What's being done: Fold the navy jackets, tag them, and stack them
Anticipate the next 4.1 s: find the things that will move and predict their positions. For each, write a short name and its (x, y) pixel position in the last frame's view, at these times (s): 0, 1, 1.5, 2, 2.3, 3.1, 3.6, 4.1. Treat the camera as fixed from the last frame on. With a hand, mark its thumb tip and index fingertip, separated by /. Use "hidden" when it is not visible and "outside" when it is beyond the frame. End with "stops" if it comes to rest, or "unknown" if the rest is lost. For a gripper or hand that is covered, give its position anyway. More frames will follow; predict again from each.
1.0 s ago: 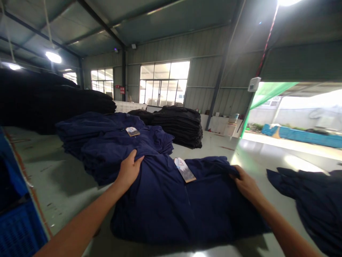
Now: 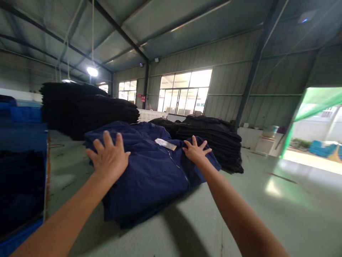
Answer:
left hand: (132, 152)/(122, 139) (155, 164)/(148, 161) (157, 144)/(155, 141) (156, 147)/(162, 144) (173, 167)/(175, 155) outside unknown
right hand: (183, 147)/(186, 141) (185, 156)/(190, 152) (181, 163)/(182, 158) (182, 158)/(183, 154) (187, 158)/(188, 152) outside/(296, 237) unknown

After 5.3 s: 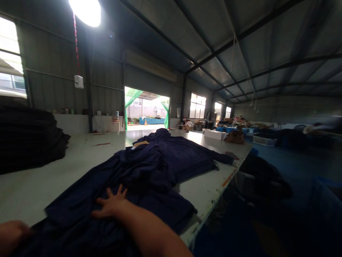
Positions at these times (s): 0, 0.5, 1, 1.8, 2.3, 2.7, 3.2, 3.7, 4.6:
navy hooded jacket with brown tag: (118, 200) (61, 240) (74, 248) (63, 254) (52, 254) (41, 251) outside outside outside
right hand: (87, 217)/(95, 197) (65, 236)/(76, 210) (110, 191)/(117, 179) (100, 211)/(104, 193) (130, 165)/(123, 161) (78, 177)/(76, 174) (30, 226)/(38, 209) (79, 201)/(85, 192) outside

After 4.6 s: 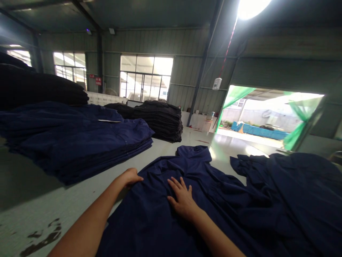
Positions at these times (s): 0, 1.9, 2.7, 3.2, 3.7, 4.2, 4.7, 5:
navy hooded jacket with brown tag: (168, 211) (171, 204) (179, 206) (178, 211) (174, 204) (189, 213) (182, 212) (179, 215)
left hand: (144, 179)/(140, 178) (151, 170)/(153, 163) (159, 182)/(162, 166) (164, 188)/(163, 176) (211, 209)/(207, 198) (218, 188)/(203, 165) (153, 164)/(154, 156) (156, 164)/(155, 165)
right hand: (169, 197)/(167, 181) (195, 191)/(198, 190) (214, 183)/(211, 175) (201, 192)/(200, 179) unknown

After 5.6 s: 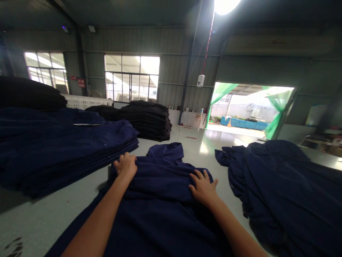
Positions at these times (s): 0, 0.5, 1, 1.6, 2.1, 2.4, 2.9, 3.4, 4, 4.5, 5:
navy hooded jacket with brown tag: (158, 211) (159, 214) (157, 219) (157, 220) (158, 198) (158, 193) (157, 194) (157, 204) stops
left hand: (132, 164)/(136, 163) (153, 181)/(149, 169) (149, 189)/(145, 182) (145, 196)/(143, 183) (153, 167)/(156, 163) (145, 171)/(145, 155) (137, 155)/(136, 155) (152, 179)/(153, 177) (151, 179)/(161, 174) (147, 171)/(153, 173) (136, 178)/(141, 177)
right hand: (190, 185)/(189, 175) (182, 188)/(184, 176) (179, 183)/(179, 179) (175, 197)/(177, 185) (179, 164)/(181, 157) (182, 165)/(181, 163) (194, 151)/(188, 157) (183, 180)/(173, 177) (164, 172)/(162, 166) (177, 160)/(176, 158) (178, 184)/(176, 181)

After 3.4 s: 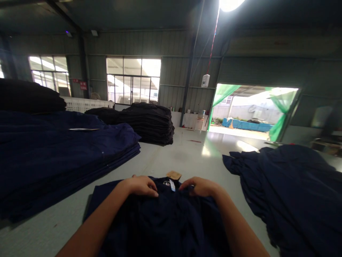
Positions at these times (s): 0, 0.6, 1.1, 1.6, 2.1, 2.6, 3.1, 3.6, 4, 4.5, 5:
navy hooded jacket with brown tag: (163, 225) (163, 226) (163, 226) (162, 226) (162, 225) (165, 226) (165, 227) (165, 226) (165, 227) (164, 239) outside
left hand: (157, 196)/(158, 192) (156, 193)/(166, 186) (152, 184)/(158, 187) (138, 194)/(144, 192) (146, 163)/(141, 167) (148, 172)/(142, 174) (150, 199)/(153, 192) (159, 205)/(161, 182) (153, 207)/(159, 183) (164, 214)/(164, 186) outside/(153, 217)
right hand: (194, 196)/(181, 191) (170, 185)/(167, 177) (185, 169)/(183, 167) (188, 201)/(185, 198) (196, 188)/(191, 183) (187, 178)/(191, 177) (184, 190)/(182, 189) (169, 192)/(172, 179) (171, 208)/(173, 182) (161, 215)/(167, 190) outside/(181, 225)

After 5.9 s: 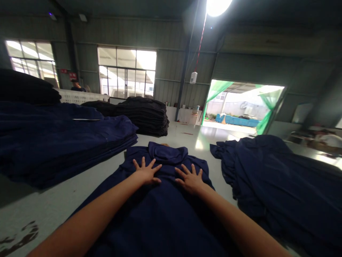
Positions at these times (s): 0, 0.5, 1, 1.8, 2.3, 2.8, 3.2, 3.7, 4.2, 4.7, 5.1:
navy hooded jacket with brown tag: (160, 200) (165, 209) (160, 215) (165, 192) (172, 196) (163, 201) (161, 196) (163, 194) (165, 190) (176, 157) (175, 167)
left hand: (163, 182)/(161, 165) (152, 202)/(155, 173) outside/(147, 249) (130, 198)/(141, 191) (107, 205)/(122, 198) (127, 157)/(134, 159) (143, 166)/(151, 160) (140, 174)/(147, 164) (145, 160)/(150, 157) (146, 160)/(155, 157) (162, 190)/(169, 179)
right hand: (175, 179)/(176, 168) (185, 191)/(186, 176) (182, 253)/(180, 243) (192, 219)/(186, 201) (256, 218)/(238, 213) (220, 162)/(210, 160) (197, 171)/(191, 165) (183, 177)/(182, 168) (191, 168)/(190, 164) (200, 170)/(196, 163) (188, 193)/(188, 182)

